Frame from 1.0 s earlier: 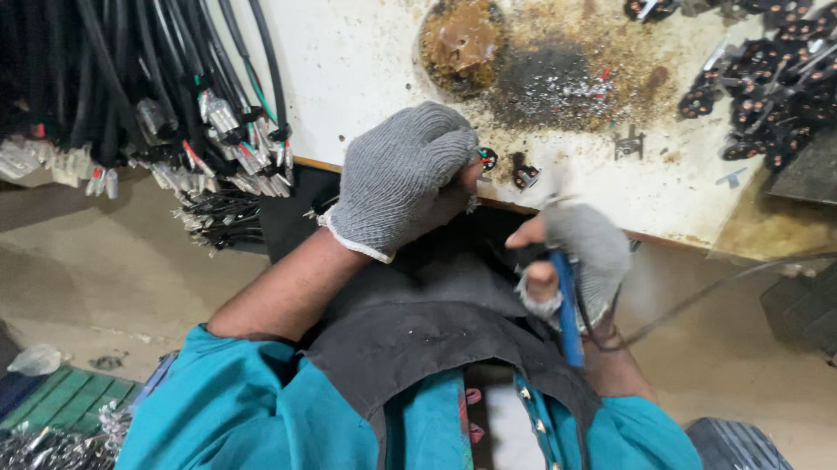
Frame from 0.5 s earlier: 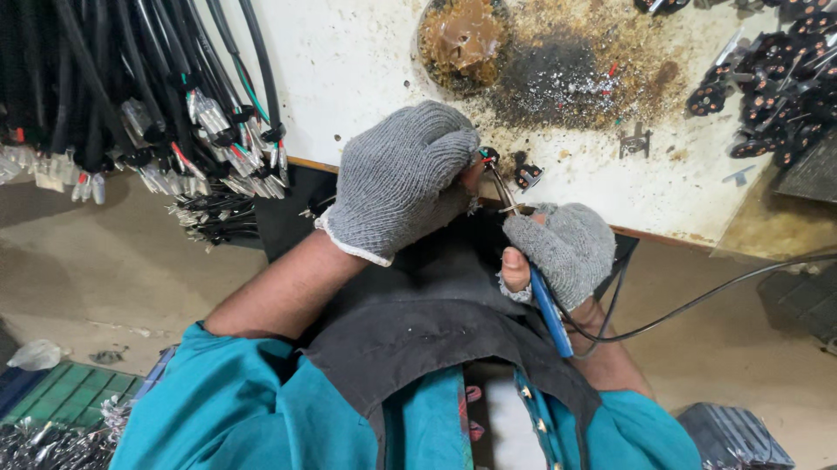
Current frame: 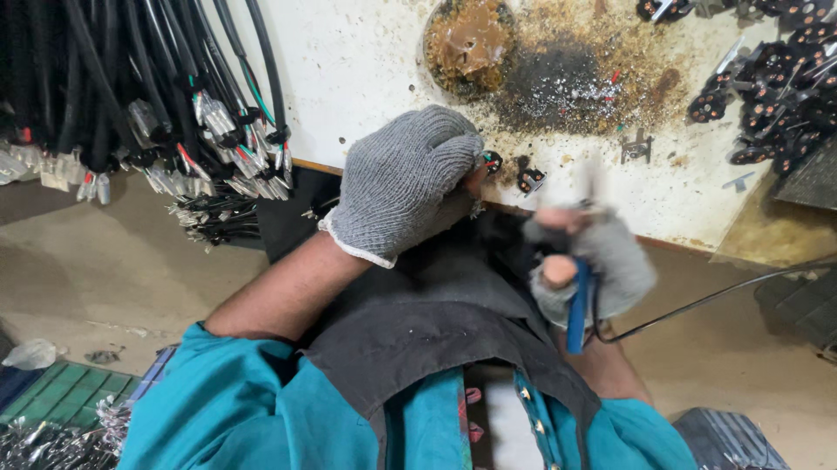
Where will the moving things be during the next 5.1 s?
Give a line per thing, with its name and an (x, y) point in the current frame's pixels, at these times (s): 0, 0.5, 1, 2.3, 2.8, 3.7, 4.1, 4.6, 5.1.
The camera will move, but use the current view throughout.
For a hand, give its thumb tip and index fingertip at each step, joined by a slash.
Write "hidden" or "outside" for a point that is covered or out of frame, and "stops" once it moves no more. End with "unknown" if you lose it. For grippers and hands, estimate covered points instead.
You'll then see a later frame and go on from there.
blue-handled soldering iron: (582, 261) (566, 226) (561, 222) (587, 248) (547, 209) (608, 234) (568, 208) (578, 198) (634, 241)
black cable with red and green wire ends: (271, 61) (271, 61) (271, 61) (271, 61) (271, 61) (271, 61) (271, 61) (239, 7) (502, 257)
small round black connector: (530, 180) (525, 181) (520, 182) (552, 151) (552, 151) hidden hidden (520, 153) (522, 159)
right hand: (549, 243)/(561, 229) (526, 190)/(531, 188) (532, 181)/(532, 176) (533, 195)/(539, 175) (504, 180)/(505, 162) (550, 186)/(561, 177) (547, 160)/(552, 143) (527, 173)/(543, 140) (524, 230)/(536, 190)

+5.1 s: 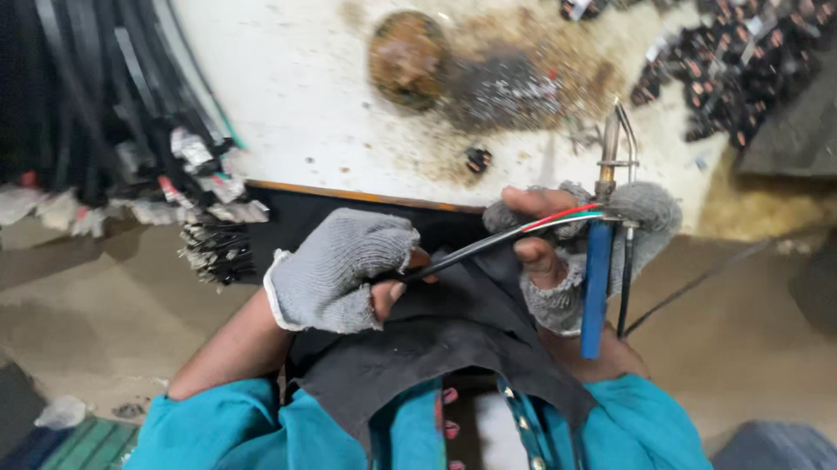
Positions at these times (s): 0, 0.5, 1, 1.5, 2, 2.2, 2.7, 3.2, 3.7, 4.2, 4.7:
blue-handled soldering iron: (602, 228) (558, 242) (591, 249) (596, 226) (569, 241) (589, 231) (574, 219) (576, 216) (572, 222) (560, 220) (560, 210)
black cable with red and green wire ends: (464, 252) (466, 232) (439, 227) (469, 232) (472, 242) (444, 232) (444, 224) (448, 226) (440, 229) (437, 238) (437, 218)
left hand: (384, 292)/(407, 273) (470, 247)/(483, 186) (440, 230)/(464, 204) (450, 237)/(445, 238) (459, 220)/(453, 210) (476, 243)/(471, 201) (453, 233)/(449, 216) (456, 240)/(445, 209) (451, 249)/(440, 218) (450, 255)/(440, 228) (447, 229)/(437, 209)
right hand: (495, 229)/(503, 190) (501, 246)/(511, 222) (508, 243)/(512, 235) (501, 234)/(505, 227) (491, 235)/(498, 230) (494, 236)/(503, 231) (493, 229)/(503, 224) (513, 223)/(526, 217) (487, 220)/(500, 213) (483, 228)/(499, 220) (458, 213)/(474, 204)

